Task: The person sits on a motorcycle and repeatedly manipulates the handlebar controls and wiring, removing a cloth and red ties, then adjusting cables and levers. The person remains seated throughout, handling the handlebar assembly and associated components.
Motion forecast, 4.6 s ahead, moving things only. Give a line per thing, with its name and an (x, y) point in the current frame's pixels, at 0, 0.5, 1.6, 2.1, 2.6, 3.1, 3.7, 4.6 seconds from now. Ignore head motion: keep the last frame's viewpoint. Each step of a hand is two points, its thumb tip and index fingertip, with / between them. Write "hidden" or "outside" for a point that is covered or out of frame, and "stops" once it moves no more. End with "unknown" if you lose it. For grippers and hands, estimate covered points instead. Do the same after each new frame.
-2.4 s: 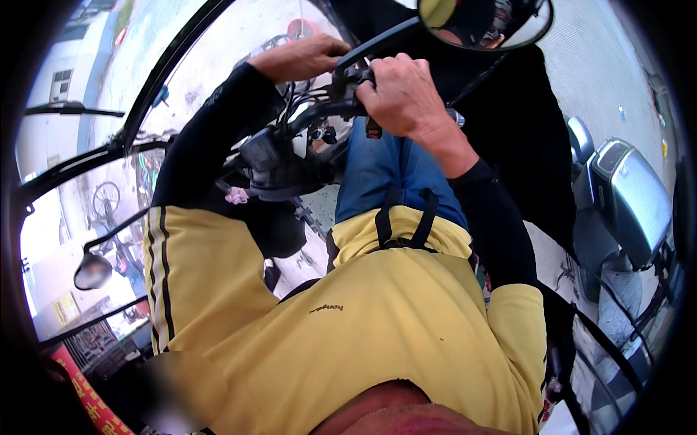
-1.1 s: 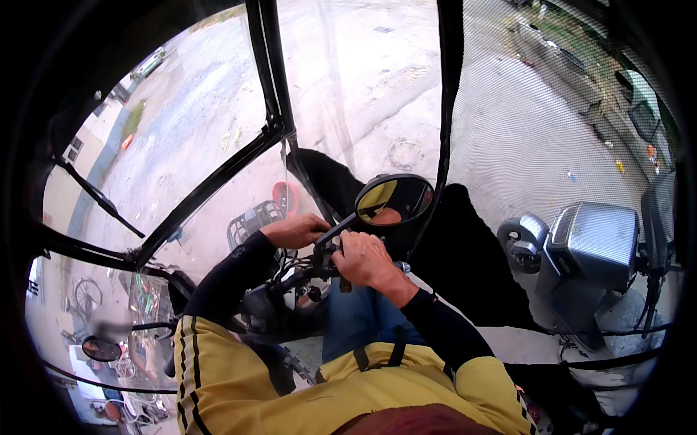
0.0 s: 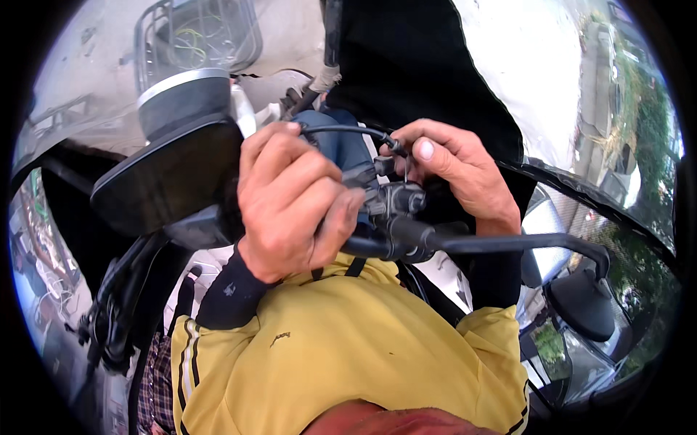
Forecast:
black brake cable: (346, 129) (365, 167) (360, 179) (369, 186) (378, 192) (387, 199) (367, 210) (373, 209)
black handlebar with mirrors: (354, 237) (347, 237) (310, 194) (367, 265) (388, 251) (384, 249) (371, 245) (373, 257)
black brake lever: hidden hidden hidden (461, 188) (463, 192) (460, 180) (456, 165) (463, 181)
left hand: (351, 191)/(334, 191) (338, 243)/(335, 221) (338, 245)/(332, 225) (381, 193)/(399, 157) (377, 185)/(378, 168) (365, 199)/(369, 179) (352, 211)/(350, 188) (356, 212)/(358, 187)
right hand: (410, 145)/(388, 153) (413, 174)/(403, 183) (432, 175)/(421, 168) (408, 242)/(418, 208) (416, 246)/(420, 212) (428, 243)/(423, 217) (434, 230)/(428, 189) (438, 237)/(435, 207)

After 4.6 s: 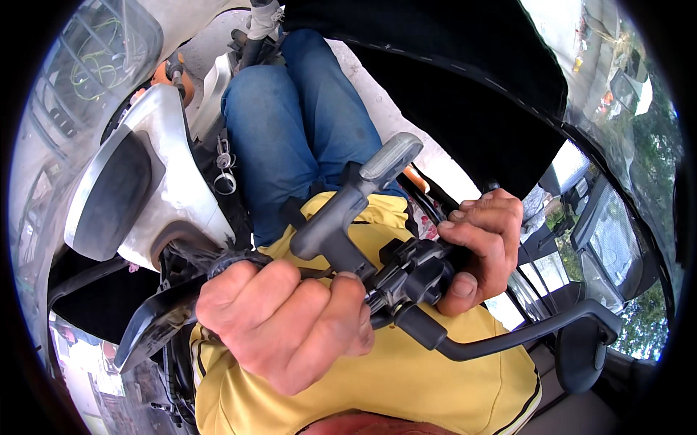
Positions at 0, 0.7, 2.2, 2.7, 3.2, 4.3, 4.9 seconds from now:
black brake cable: (368, 296) (370, 252) (237, 99) hidden hidden (107, 107) (135, 166)
black handlebar with mirrors: (379, 315) (350, 318) (221, 301) (199, 267) (220, 285) (185, 281) (180, 275)
black brake lever: (489, 187) (490, 166) hidden hidden hidden hidden hidden
left hand: (348, 298)/(344, 268) (355, 258)/(347, 224) (252, 119)/(248, 112) (275, 110)/(267, 118) (224, 59)/(211, 61) (138, 151)/(111, 121) (157, 210)/(155, 160)
right hand: (452, 282)/(450, 221) (439, 264)/(427, 208) (398, 200)/(379, 145) (357, 114)/(372, 67) (376, 142)/(372, 94) (395, 128)/(384, 87) (340, 168)/(316, 81)

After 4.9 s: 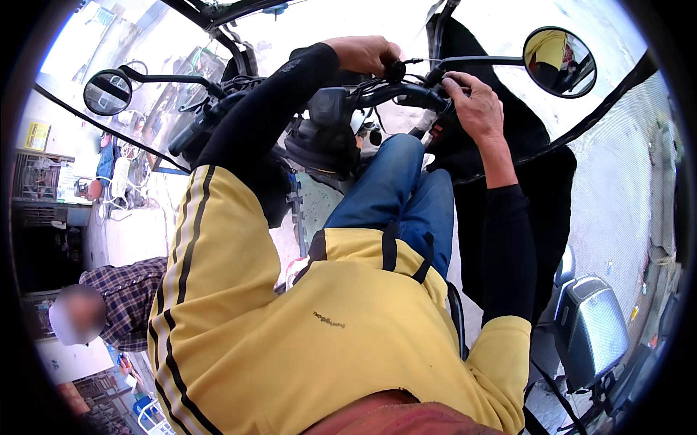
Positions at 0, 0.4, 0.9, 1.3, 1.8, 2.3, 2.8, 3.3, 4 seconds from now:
black brake cable: (403, 62) (399, 62) (384, 70) (390, 66) hidden hidden hidden hidden hidden
black handlebar with mirrors: (343, 101) (341, 102) (353, 102) (314, 103) (333, 98) (335, 99) (335, 100) (333, 103) (346, 88)
left hand: (387, 75)/(399, 73) (381, 68)/(386, 64) (364, 83)/(362, 77) (377, 74)/(378, 69) (401, 60)/(398, 63) (304, 229)/(293, 221) (282, 281)/(269, 277) (266, 297)/(260, 311) (261, 284)/(262, 300)
right hand: (447, 79)/(449, 77) (453, 83)/(454, 83) (451, 84)/(452, 87) (451, 81)/(453, 80) (459, 78)/(461, 76) (460, 78)/(460, 74) (460, 79)/(461, 74) (457, 85)/(458, 79) (470, 96)/(472, 93)

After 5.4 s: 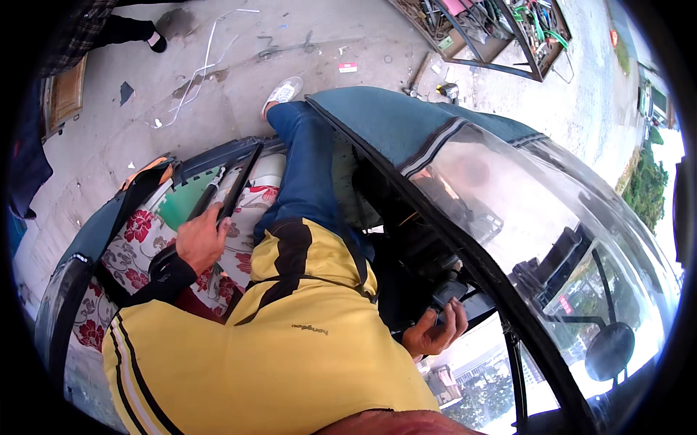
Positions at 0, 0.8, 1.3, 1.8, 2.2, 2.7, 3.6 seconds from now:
teal canopy door flap with clear window: (403, 136) (457, 128) (452, 143) (447, 163) (453, 162) (458, 162) (413, 163)
left hand: (226, 222)/(219, 206) (237, 243)/(229, 220) (239, 245)/(237, 240) (180, 192)/(181, 191) (169, 163)/(170, 163) (199, 161)/(199, 160) (522, 86)/(544, 88)
right hand: (437, 310)/(448, 305) (491, 207)/(535, 185) (479, 223)/(527, 196) (479, 215)/(509, 213) (471, 198)/(492, 203) (460, 197)/(484, 204) (416, 186)/(422, 204)

